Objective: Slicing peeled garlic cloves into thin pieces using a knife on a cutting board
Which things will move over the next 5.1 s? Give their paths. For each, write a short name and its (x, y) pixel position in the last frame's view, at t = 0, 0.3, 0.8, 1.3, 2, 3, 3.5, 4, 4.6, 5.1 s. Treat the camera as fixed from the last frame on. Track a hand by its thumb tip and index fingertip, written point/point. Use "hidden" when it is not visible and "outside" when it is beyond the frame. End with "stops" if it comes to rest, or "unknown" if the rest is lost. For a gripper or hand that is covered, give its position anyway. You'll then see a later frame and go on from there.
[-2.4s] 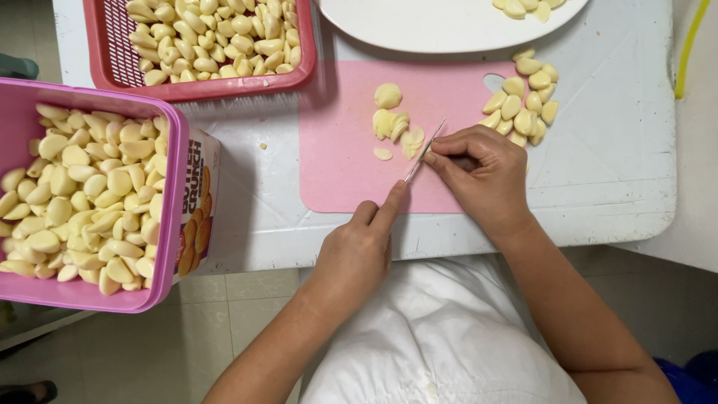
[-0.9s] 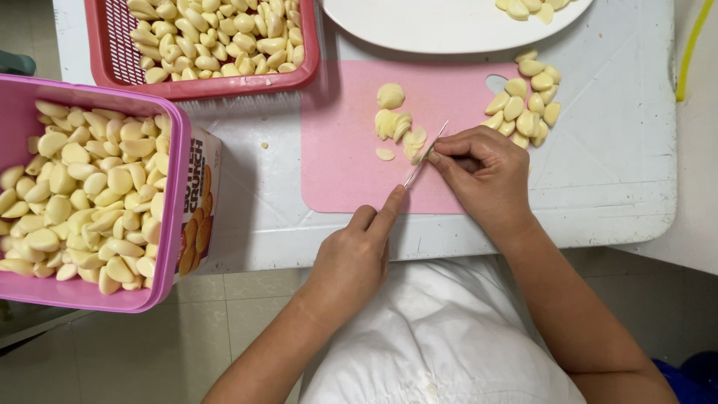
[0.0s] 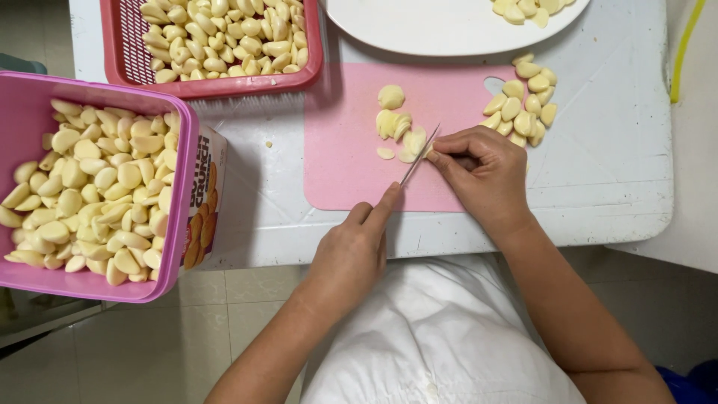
small kitchen knife: (414, 165) (414, 170) (416, 168) (421, 161) (409, 162) (397, 175) (406, 164) (412, 163) (406, 153) (405, 152)
peeled garlic clove: (510, 108) (510, 108) (510, 108) (510, 108) (510, 108) (514, 105) (434, 149) (432, 144) stops
left hand: (376, 230)/(395, 187) (375, 241)/(395, 198) (376, 237)/(400, 193) (381, 227)/(404, 184) (365, 226)/(387, 181) (363, 215)/(374, 175) (377, 215)/(386, 175) (376, 224)/(392, 185) (368, 214)/(388, 175) (371, 218)/(388, 177)
right hand: (430, 150)/(436, 143) (429, 151)/(438, 144) (429, 151)/(437, 144) (429, 150)/(438, 144) (424, 158)/(431, 144) (507, 118)/(514, 101) (438, 151)/(429, 151) (431, 151)/(438, 139) (431, 145)/(413, 136) (427, 149)/(430, 138)

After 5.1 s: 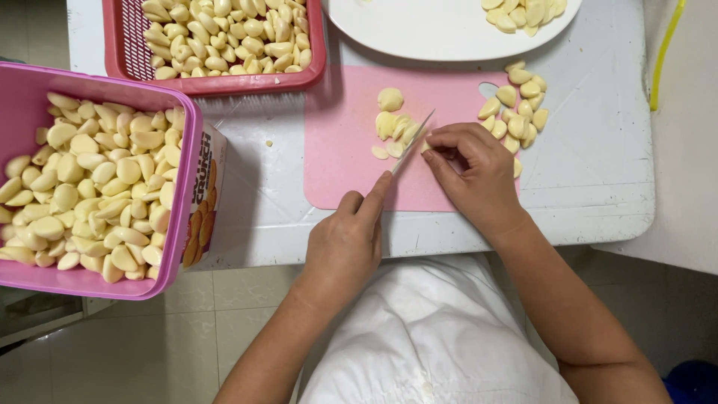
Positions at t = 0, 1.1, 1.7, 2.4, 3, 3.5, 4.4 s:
left hand: (371, 217)/(388, 177) (382, 223)/(401, 185) (384, 220)/(402, 179) (377, 227)/(393, 184) (378, 232)/(397, 188) (383, 222)/(402, 179) (375, 229)/(394, 182)

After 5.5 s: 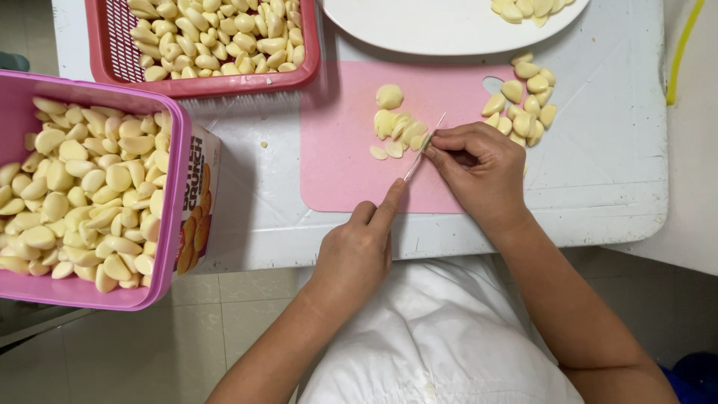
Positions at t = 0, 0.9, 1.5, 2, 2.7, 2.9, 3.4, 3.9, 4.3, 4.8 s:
small kitchen knife: (418, 157) (418, 154) (415, 165) (418, 159) (428, 141) (419, 156) (417, 155) (414, 166) (415, 164) (423, 150)
left hand: (380, 227)/(401, 185) (380, 223)/(398, 179) (376, 237)/(396, 193) (381, 228)/(400, 185) (387, 210)/(410, 164) (376, 227)/(398, 182) (381, 225)/(399, 176) (376, 238)/(395, 191) (376, 236)/(398, 190) (387, 218)/(406, 175)

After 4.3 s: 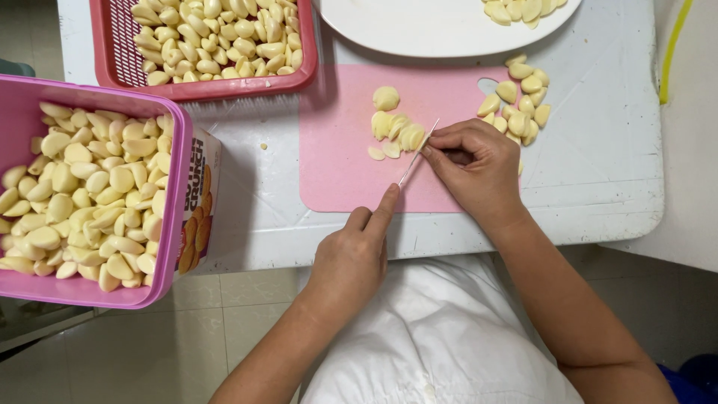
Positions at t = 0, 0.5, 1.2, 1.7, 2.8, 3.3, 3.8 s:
small kitchen knife: (412, 163) (420, 149) (418, 152) (409, 161) (413, 161) (418, 154) (423, 141)
left hand: (374, 234)/(395, 188) (385, 216)/(403, 173) (381, 221)/(401, 177) (372, 222)/(389, 184) (378, 230)/(396, 189) (381, 221)/(401, 178) (387, 216)/(405, 161)

